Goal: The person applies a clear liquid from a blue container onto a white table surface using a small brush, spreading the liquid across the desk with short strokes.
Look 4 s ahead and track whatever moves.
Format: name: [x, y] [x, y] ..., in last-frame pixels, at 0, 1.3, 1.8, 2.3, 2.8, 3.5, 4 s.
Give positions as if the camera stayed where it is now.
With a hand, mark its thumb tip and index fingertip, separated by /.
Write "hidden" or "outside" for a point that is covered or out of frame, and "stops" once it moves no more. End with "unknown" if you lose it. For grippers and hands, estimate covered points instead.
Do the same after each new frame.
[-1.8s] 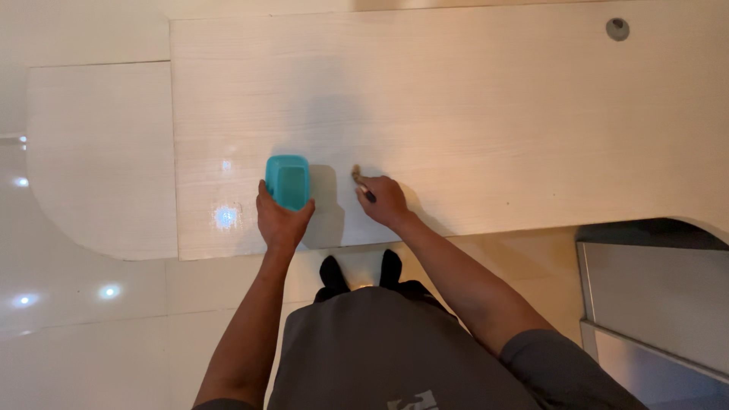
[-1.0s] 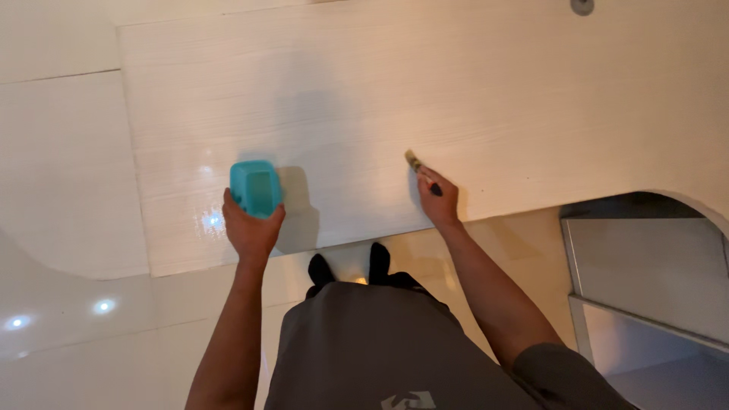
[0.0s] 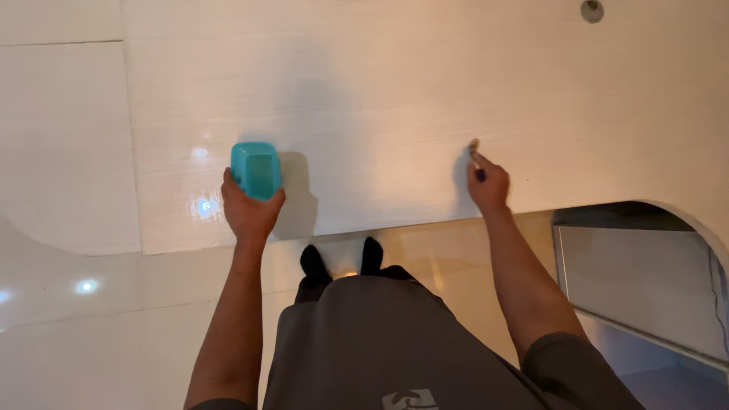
blue plastic container: [256, 170] [255, 164] [257, 165] [254, 162] [238, 156] [260, 144] [259, 144]
small paintbrush: [476, 161] [401, 179] [467, 179] [508, 169] [478, 169] [371, 181] [356, 191]
left hand: [281, 190]/[225, 169] [283, 184]/[227, 163] [283, 186]/[227, 165] [280, 184]/[225, 162] [262, 179]/[207, 155] [286, 167]/[233, 143] [286, 167]/[231, 144]
right hand: [470, 164]/[476, 154] [396, 182]/[398, 173] [463, 178]/[465, 173] [503, 171]/[507, 166] [474, 174]/[479, 164] [364, 186]/[369, 173] [350, 197]/[351, 186]

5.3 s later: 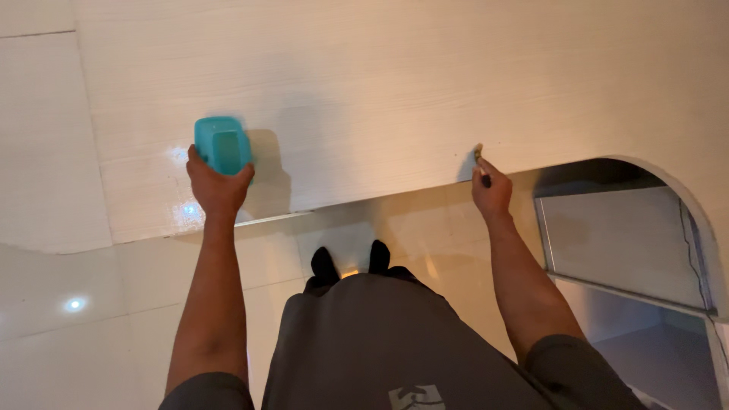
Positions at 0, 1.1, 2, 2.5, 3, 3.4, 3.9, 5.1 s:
blue plastic container: [222, 145] [230, 142] [222, 145] [223, 141] [220, 137] [228, 133] [229, 135] [245, 154]
small paintbrush: [482, 165] [328, 199] [451, 181] [499, 173] [440, 183] [375, 194] [318, 211] [471, 178]
left hand: [250, 166]/[190, 146] [260, 164]/[199, 143] [250, 167]/[190, 147] [250, 163]/[190, 141] [247, 160]/[188, 138] [256, 156]/[197, 132] [257, 157]/[198, 136] [275, 173]/[215, 157]
right hand: [476, 167]/[481, 158] [322, 204]/[322, 190] [445, 184]/[449, 175] [494, 171]/[502, 163] [436, 187]/[440, 175] [373, 200]/[374, 185] [314, 216]/[311, 200] [466, 181]/[470, 171]

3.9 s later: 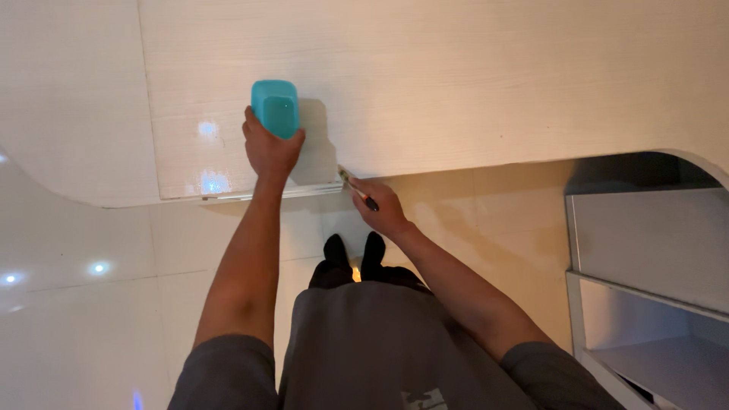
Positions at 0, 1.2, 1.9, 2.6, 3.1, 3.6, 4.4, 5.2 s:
blue plastic container: [276, 108] [291, 128] [290, 126] [288, 125] [288, 125] [288, 127] [292, 123] [297, 122]
small paintbrush: [358, 189] [507, 169] [463, 181] [355, 184] [421, 168] [501, 162] [417, 170] [373, 172]
left hand: [301, 132]/[247, 107] [318, 149]/[262, 129] [316, 148]/[262, 125] [314, 145]/[260, 121] [313, 148]/[259, 125] [314, 148]/[259, 125] [319, 145]/[265, 121] [324, 143]/[269, 119]
right hand: [354, 194]/[352, 178] [502, 172]/[507, 161] [458, 183]/[462, 171] [351, 188]/[348, 173] [416, 173]/[419, 162] [498, 164]/[503, 156] [412, 173]/[415, 161] [366, 179]/[368, 165]

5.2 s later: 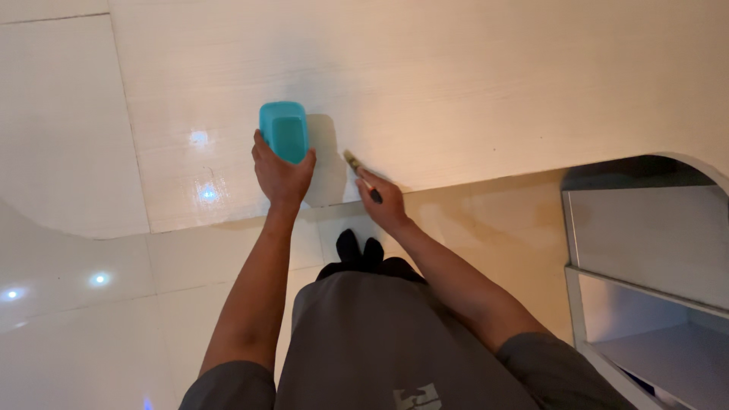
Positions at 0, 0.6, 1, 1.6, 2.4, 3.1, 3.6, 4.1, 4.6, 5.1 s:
blue plastic container: [285, 131] [287, 134] [291, 137] [290, 137] [291, 136] [292, 138] [293, 140] [282, 117] [291, 112] [293, 113]
small paintbrush: [363, 177] [456, 163] [504, 161] [465, 154] [354, 155] [462, 141] [513, 136] [438, 139] [358, 152] [363, 141]
left hand: [313, 151]/[256, 130] [316, 155]/[260, 134] [319, 156]/[263, 135] [318, 157]/[264, 135] [318, 155]/[262, 133] [319, 156]/[265, 135] [321, 159]/[267, 137] [311, 138]/[255, 117] [318, 131]/[264, 110] [320, 132]/[264, 111]
right hand: [357, 184]/[358, 170] [450, 168]/[455, 157] [499, 160]/[503, 153] [459, 157]/[463, 145] [347, 154]/[348, 140] [459, 140]/[458, 135] [509, 134]/[511, 128] [434, 143]/[440, 130] [353, 160]/[354, 144] [357, 146]/[358, 135]

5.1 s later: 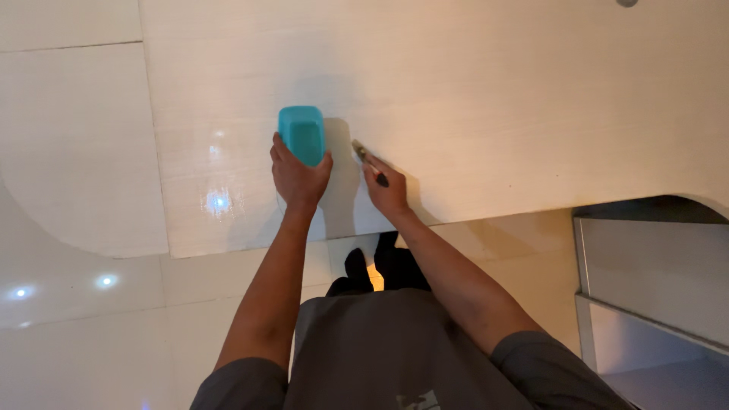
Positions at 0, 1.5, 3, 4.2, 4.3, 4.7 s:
blue plastic container: [302, 136] [303, 150] [302, 154] [297, 143] [297, 139] [292, 133]
small paintbrush: [370, 163] [485, 158] [445, 146] [479, 143] [461, 142] [384, 147]
left hand: [328, 154]/[274, 132] [328, 171]/[274, 148] [327, 171]/[274, 150] [323, 161]/[270, 142] [323, 158]/[268, 138] [317, 152]/[264, 131]
right hand: [364, 168]/[365, 156] [481, 160]/[486, 149] [438, 147]/[442, 138] [475, 146]/[480, 134] [456, 145]/[461, 131] [380, 153]/[382, 138]

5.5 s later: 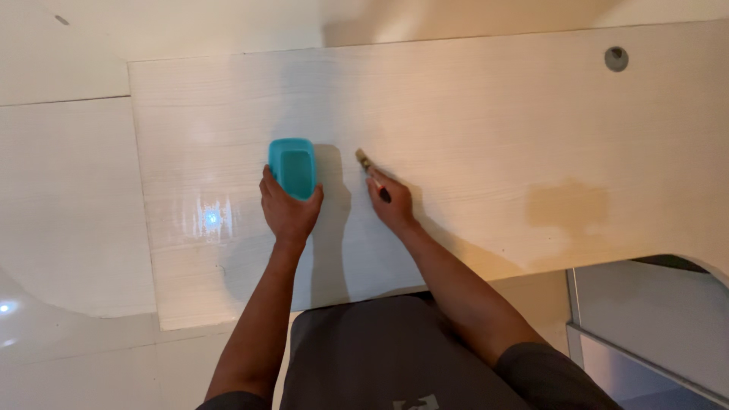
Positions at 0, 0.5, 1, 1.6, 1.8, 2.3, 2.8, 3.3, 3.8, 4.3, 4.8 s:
small paintbrush: [374, 175] [450, 167] [498, 156] [438, 158] [398, 155] [351, 155] [413, 148] [480, 146] [473, 137] [400, 141] [354, 143]
right hand: [367, 182]/[370, 170] [446, 170]/[449, 161] [492, 157]/[498, 148] [432, 160]/[436, 147] [393, 161]/[395, 147] [345, 162]/[347, 147] [408, 154]/[410, 143] [476, 148]/[480, 140] [468, 141]/[470, 129] [390, 147]/[397, 134] [345, 144]/[345, 134]

